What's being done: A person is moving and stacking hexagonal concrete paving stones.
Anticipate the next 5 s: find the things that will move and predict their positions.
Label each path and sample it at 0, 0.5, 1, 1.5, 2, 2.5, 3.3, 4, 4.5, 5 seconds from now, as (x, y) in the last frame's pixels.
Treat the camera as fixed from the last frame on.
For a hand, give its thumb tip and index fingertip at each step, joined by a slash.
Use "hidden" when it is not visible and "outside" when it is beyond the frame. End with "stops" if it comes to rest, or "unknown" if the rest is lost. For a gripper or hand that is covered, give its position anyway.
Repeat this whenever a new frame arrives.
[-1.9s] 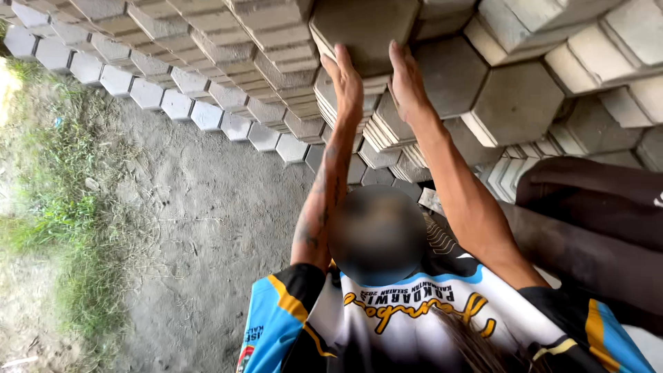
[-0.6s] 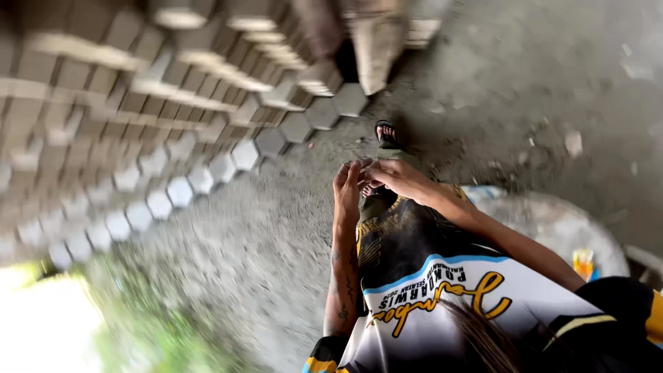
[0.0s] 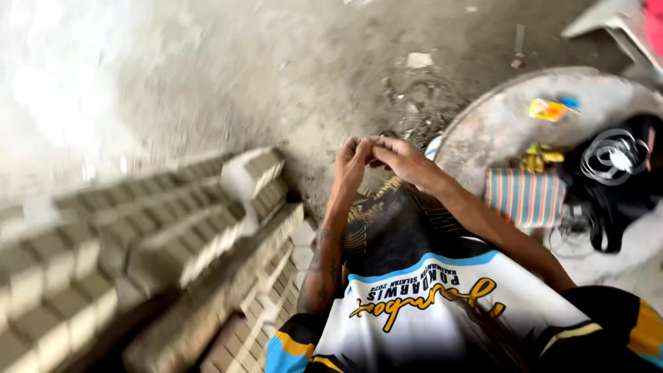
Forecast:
left hand: (368, 135)/(370, 145) outside outside unknown
right hand: (367, 146)/(361, 151) outside outside unknown

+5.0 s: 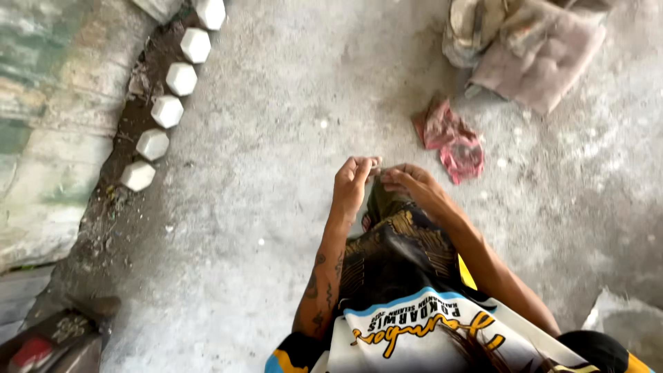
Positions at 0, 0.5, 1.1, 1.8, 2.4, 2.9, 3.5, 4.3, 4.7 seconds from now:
left hand: (370, 157)/(376, 163) outside outside outside outside outside outside outside outside
right hand: (395, 171)/(386, 173) outside outside outside outside outside outside outside outside

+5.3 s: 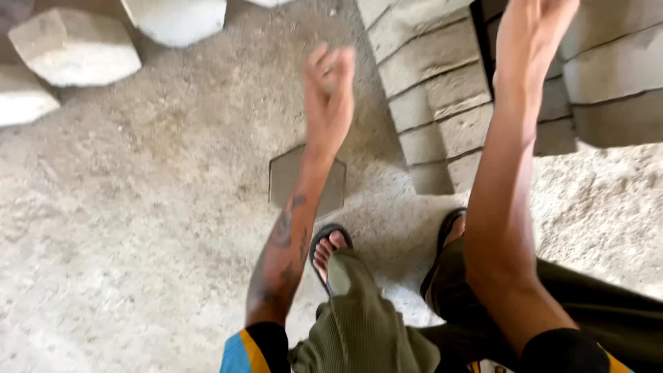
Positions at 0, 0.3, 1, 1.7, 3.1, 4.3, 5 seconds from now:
hexagonal concrete paver: (414, 16) (443, 6) (410, 96) (310, 175) (308, 182) (308, 182) hidden
hexagonal concrete paver: hidden hidden hidden hidden outside outside (290, 170)
left hand: (343, 68)/(320, 44) outside (329, 102)/(318, 78) (275, 209)/(256, 191) outside outside (220, 221)/(221, 173)

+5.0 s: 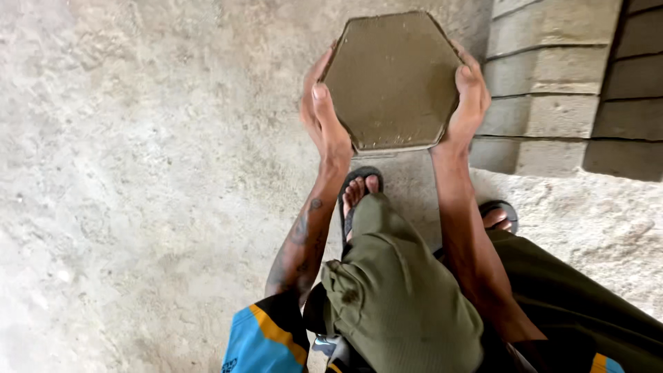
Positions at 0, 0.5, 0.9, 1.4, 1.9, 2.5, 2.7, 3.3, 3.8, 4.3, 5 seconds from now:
hexagonal concrete paver: (392, 81) (369, 108) (370, 117) (370, 117) (370, 117) (370, 117) (370, 117) hidden hidden hidden hidden
hexagonal concrete paver: (528, 155) (528, 155) (528, 155) (528, 155) (528, 155) (516, 191) (499, 192) (365, 119) stops
hexagonal concrete paver: (539, 116) (539, 116) (539, 116) (539, 116) (539, 116) (539, 116) (539, 116) (539, 116) (539, 116) (539, 116) (522, 165)
left hand: (318, 94)/(330, 54) (308, 121)/(319, 85) (299, 98)/(311, 77) (474, 123)/(464, 152) (489, 145)/(459, 150) (505, 183)/(484, 186) (436, 185)/(440, 182) (284, 140)/(307, 98) (298, 137)/(302, 100) (501, 126)/(470, 123) (464, 136)/(460, 151)
right hand: (464, 70)/(451, 46) (423, 103)/(413, 77) (426, 75)/(411, 75) (479, 170)/(481, 165) (618, 145)/(593, 158) (588, 165)/(565, 178) (567, 169)/(553, 152) (435, 107)/(416, 73) (444, 111)/(427, 77) (619, 125)/(621, 121) (609, 141)/(589, 134)

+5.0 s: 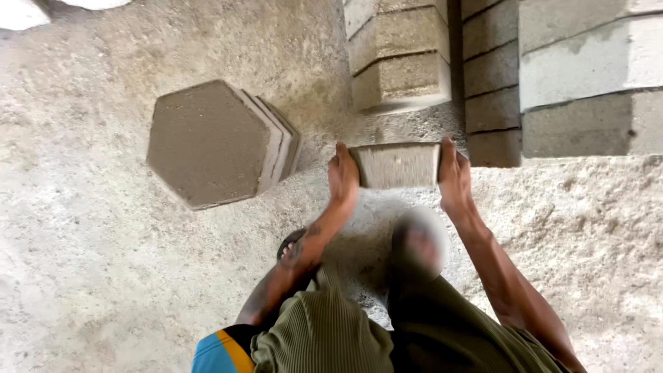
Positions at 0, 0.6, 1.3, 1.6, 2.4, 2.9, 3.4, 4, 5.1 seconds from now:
hexagonal concrete paver: (399, 165) (202, 146) (171, 145) (172, 137) (172, 137) (172, 137) (172, 137) hidden hidden
hexagonal concrete paver: (401, 83) (401, 83) (401, 83) (401, 83) (406, 82) (407, 96) (415, 104) (135, 160) (114, 127)
left hand: (343, 146)/(353, 161) (55, 206)/(106, 117) (65, 184)/(95, 123) (134, 250)/(87, 222) (383, 79)/(344, 85) (362, 70)/(370, 87) (313, 117)/(334, 123) (22, 232)/(20, 164) (318, 226)/(320, 194)
right hand: (447, 130)/(447, 126) (317, 146)/(303, 77) (238, 147)/(224, 95) (278, 146)/(264, 105) (434, 62)/(447, 63) (460, 65)/(466, 88) (508, 87)/(490, 45) (218, 165)/(195, 93) (361, 89)/(337, 91)

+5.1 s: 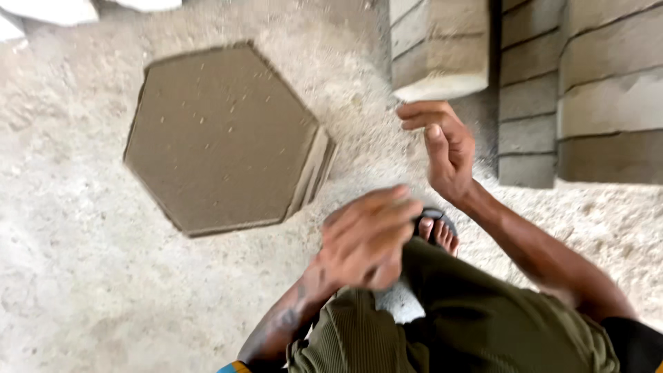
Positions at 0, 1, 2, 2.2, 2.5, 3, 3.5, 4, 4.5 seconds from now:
hexagonal concrete paver: (441, 68) (444, 98) (157, 143) (174, 160) (183, 138) (182, 131) (174, 132) stops
left hand: (398, 247)/(406, 219) (410, 78)/(400, 89) outside (12, 249)/(33, 140) (5, 191)/(63, 90) (30, 161)/(59, 89) outside (523, 50)/(512, 35) (447, 4)/(396, 23)
right hand: (435, 123)/(405, 122) (492, 65)/(483, 82) (303, 129)/(282, 52) (306, 157)/(279, 75) (313, 133)/(273, 35) (307, 123)/(256, 33) (358, 72)/(286, 21) (502, 53)/(476, 53) (478, 25)/(494, 32)

